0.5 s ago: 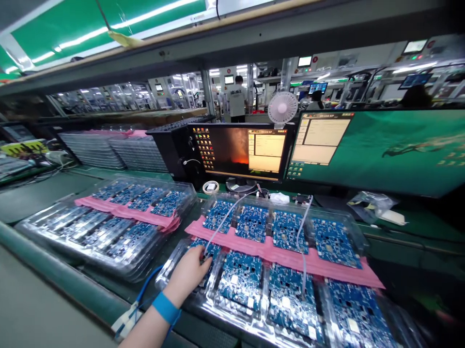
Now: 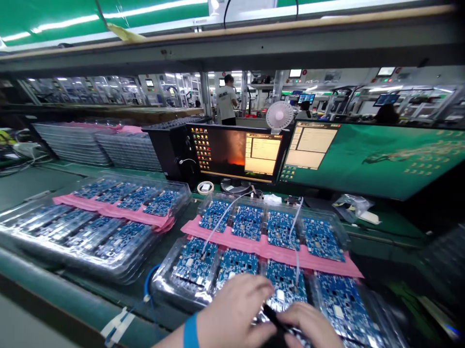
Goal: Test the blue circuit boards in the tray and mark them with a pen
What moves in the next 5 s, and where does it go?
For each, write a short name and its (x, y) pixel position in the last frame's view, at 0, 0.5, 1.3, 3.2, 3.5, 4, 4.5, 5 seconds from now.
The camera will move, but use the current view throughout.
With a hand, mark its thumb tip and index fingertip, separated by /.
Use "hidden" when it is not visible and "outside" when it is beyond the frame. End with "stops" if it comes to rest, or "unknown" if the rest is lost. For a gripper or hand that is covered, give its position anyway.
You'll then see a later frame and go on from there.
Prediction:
black marker pen: (280, 326) outside (318, 327) (304, 322) (308, 339) (304, 317) (306, 315) (296, 311)
black pen cap: (267, 311) (272, 336) hidden hidden (279, 317) (277, 302) stops
white test cable with connector: (294, 237) (294, 237) (294, 237) (294, 237) (292, 237) (291, 236) (291, 235) (310, 192)
left hand: (267, 323)/(271, 295) outside/(267, 328) (281, 320)/(278, 318) unknown

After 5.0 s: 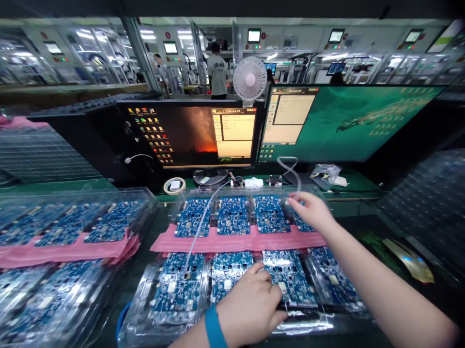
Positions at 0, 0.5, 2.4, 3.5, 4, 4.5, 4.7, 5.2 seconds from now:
black marker pen: (305, 311) (303, 308) hidden hidden (273, 310) outside (249, 298) (188, 304)
black pen cap: (282, 306) (281, 305) hidden hidden hidden outside outside outside
white test cable with connector: (296, 174) (274, 193) (268, 200) stops
left hand: (288, 324)/(276, 306) (286, 321)/(276, 303) (273, 296)/(266, 294) (275, 293)/(265, 292) (273, 308)/(257, 303) outside/(236, 335) outside outside
right hand: (294, 200)/(295, 204) (279, 209)/(284, 215) unknown

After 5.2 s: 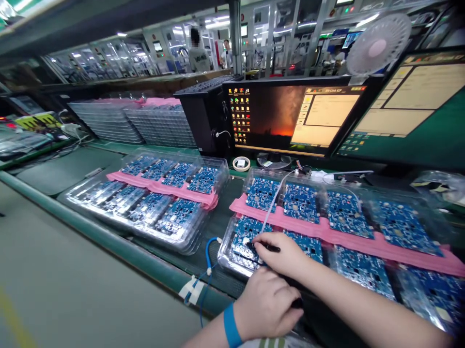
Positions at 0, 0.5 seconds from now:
black marker pen: (269, 247) (304, 251)
black pen cap: (296, 304) (292, 294)
left hand: (302, 316)/(298, 299) (294, 303)/(296, 286)
right hand: (258, 245)/(251, 247) (286, 245)/(279, 244)

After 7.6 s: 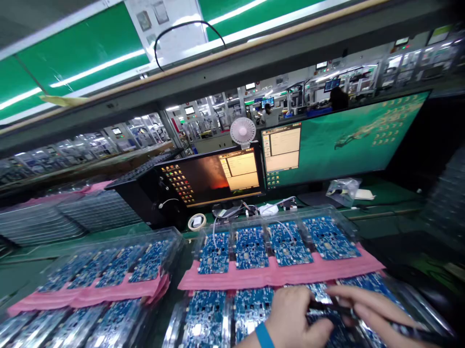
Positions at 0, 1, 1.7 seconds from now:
black marker pen: (378, 321) (310, 252) (324, 250)
black pen cap: (317, 305) (294, 272) (285, 255)
left hand: (331, 324)/(315, 310) (295, 277)/(292, 278) (286, 260)/(288, 252)
right hand: (354, 307)/(334, 293) (295, 247)/(294, 251) (310, 239)/(307, 249)

